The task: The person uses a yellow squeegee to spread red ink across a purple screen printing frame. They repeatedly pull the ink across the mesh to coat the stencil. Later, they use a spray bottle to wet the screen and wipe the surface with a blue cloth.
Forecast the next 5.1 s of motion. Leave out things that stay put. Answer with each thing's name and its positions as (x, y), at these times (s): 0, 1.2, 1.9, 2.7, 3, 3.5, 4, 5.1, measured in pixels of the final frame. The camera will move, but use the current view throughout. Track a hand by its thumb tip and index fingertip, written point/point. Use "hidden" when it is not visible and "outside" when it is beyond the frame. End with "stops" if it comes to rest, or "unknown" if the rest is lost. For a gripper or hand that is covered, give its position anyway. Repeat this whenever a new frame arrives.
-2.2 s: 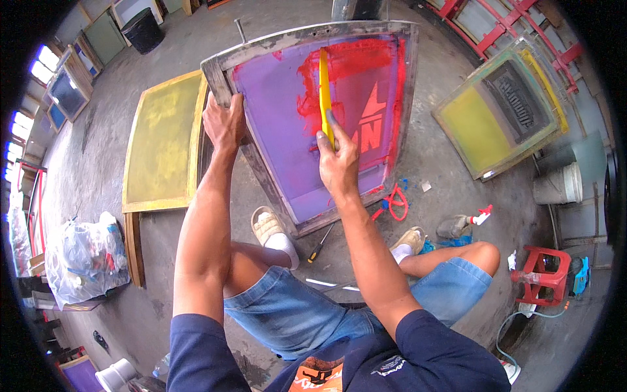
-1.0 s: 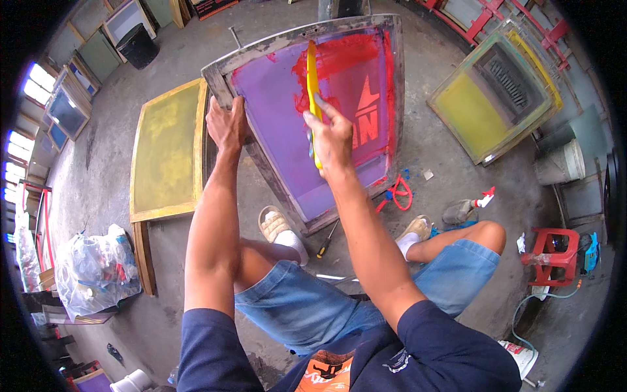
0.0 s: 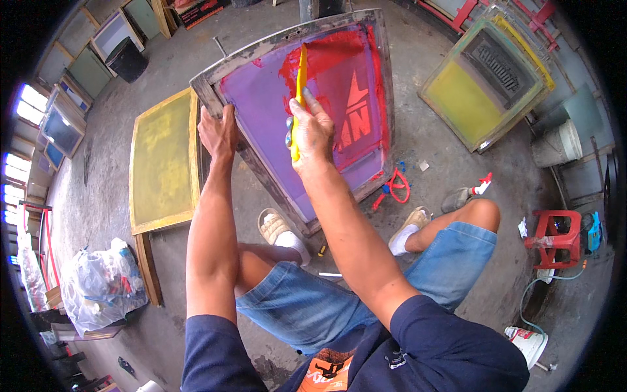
yellow plastic squeegee spatula: (298, 99) (305, 93) (311, 80) (337, 71) (327, 87) (340, 84) (348, 82) (361, 77)
right hand: (291, 103)/(299, 92) (299, 92)/(306, 80) (303, 77)/(313, 68) (335, 63)/(341, 56) (321, 85)/(326, 72) (329, 83)/(334, 71) (341, 83)/(343, 71) (357, 77)/(358, 66)

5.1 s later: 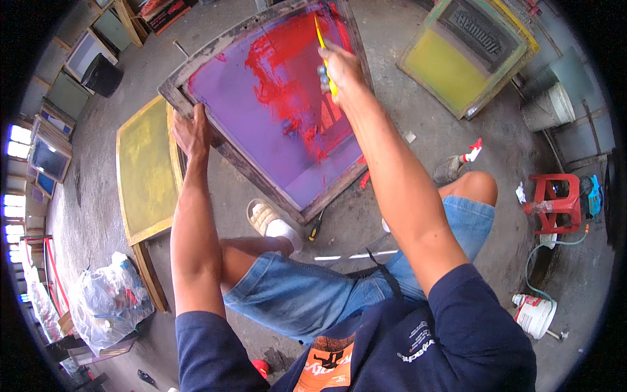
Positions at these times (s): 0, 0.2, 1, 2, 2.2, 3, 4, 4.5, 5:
yellow plastic squeegee spatula: (325, 55) (321, 50) (341, 68) (355, 59) (343, 42) (352, 62) (355, 54) (351, 52) (392, 52)
right hand: (320, 55)/(321, 45) (316, 48)/(316, 40) (349, 93)/(349, 76) (367, 80)/(363, 67) (358, 70)/(355, 57) (366, 82)/(361, 69) (376, 74)/(366, 62) (368, 74)/(361, 65) (411, 80)/(409, 56)

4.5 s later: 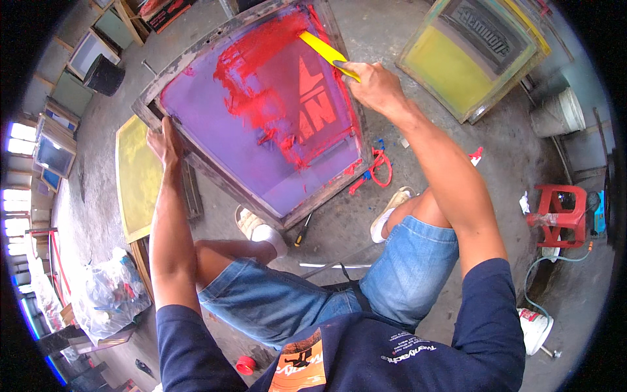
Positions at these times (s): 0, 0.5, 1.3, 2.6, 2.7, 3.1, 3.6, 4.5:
yellow plastic squeegee spatula: (328, 53) (372, 52) (334, 60) (340, 30) (340, 29) (335, 32) (295, 87) (346, 33)
left hand: (167, 118)/(166, 124) (168, 117)/(167, 123) (168, 115)/(166, 123) (168, 114)/(168, 123) (168, 114)/(169, 123) (167, 116)/(169, 125) (178, 105)/(178, 110) (161, 116)/(162, 126)
right hand: (347, 78)/(341, 67) (395, 84)/(393, 56) (362, 85)/(357, 71) (396, 30)/(376, 26) (396, 30)/(376, 26) (389, 33)/(372, 28) (351, 85)/(329, 80) (402, 47)/(386, 39)

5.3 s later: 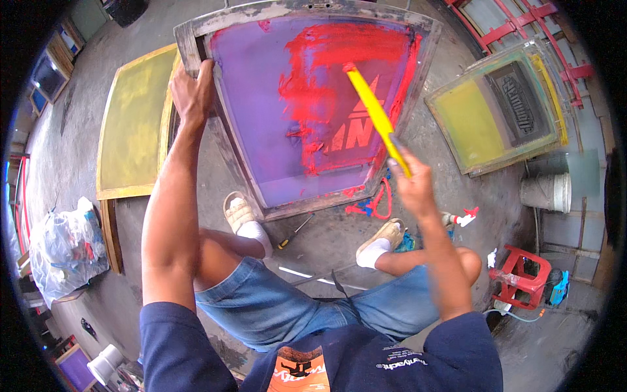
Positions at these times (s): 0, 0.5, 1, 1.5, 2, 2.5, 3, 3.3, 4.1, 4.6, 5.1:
yellow plastic squeegee spatula: (377, 116) (362, 115) (403, 104) (449, 145) (377, 192) (375, 200) (377, 200) (359, 185) (361, 217) (363, 219) (298, 208)
purple screen printing frame: (306, 100) (297, 106) (301, 103) (297, 101) (284, 95) (280, 99) (277, 98) (280, 97) (278, 96) (275, 109) (284, 121)
left hand: (208, 61)/(200, 66) (206, 64)/(197, 67) (203, 65)/(195, 70) (200, 65)/(190, 74) (173, 73)/(167, 77) (174, 69)/(169, 76) (179, 72)/(166, 75) (177, 68)/(168, 73) (173, 70)/(165, 76) (177, 71)/(169, 74) (180, 66)/(179, 75)
right hand: (392, 161)/(394, 141) (361, 153)/(368, 136) (406, 137)/(408, 119) (432, 176)/(435, 169) (376, 213)/(379, 207) (375, 219)/(374, 218) (370, 215)/(372, 213) (353, 197)/(354, 196) (357, 234)/(354, 235) (359, 231)/(354, 234) (312, 229)/(317, 227)

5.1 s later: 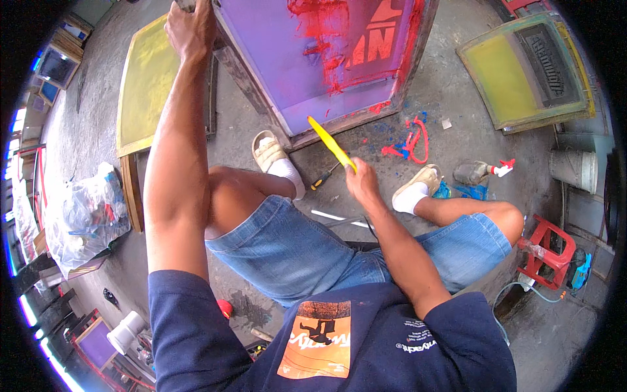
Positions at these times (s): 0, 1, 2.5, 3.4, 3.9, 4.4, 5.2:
yellow plastic squeegee spatula: (332, 144) (358, 148) (383, 133) (387, 131) (389, 133) (405, 140) (389, 135)
purple screen printing frame: (318, 41) (317, 44) (306, 31) stops
left hand: outside/(204, 5) outside/(206, 4) (200, 4)/outside outside/(194, 4) (199, 3)/(191, 2) (205, 0)/(190, 5) outside/(191, 4)
right hand: (348, 166)/(352, 165) (369, 172)/(367, 160) (391, 146)/(385, 146) (383, 149)/(382, 147) (381, 152)/(386, 148) (393, 155)/(388, 157) (396, 151)/(401, 145)

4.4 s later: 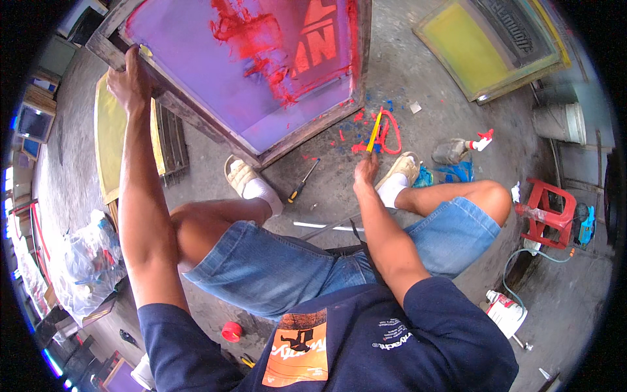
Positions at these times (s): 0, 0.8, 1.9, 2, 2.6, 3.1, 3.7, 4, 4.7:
yellow plastic squeegee spatula: (374, 133) (354, 132) (359, 124) (360, 123) (355, 130) (345, 134) (346, 127) (343, 129) (346, 119)
right hand: (364, 151)/(360, 153) (365, 147)/(369, 139) (364, 145)/(369, 136) (364, 145)/(369, 136) (355, 146)/(353, 144) (346, 149)/(341, 149) (345, 146)/(340, 145) (340, 147)/(334, 148) (343, 136)/(339, 136)

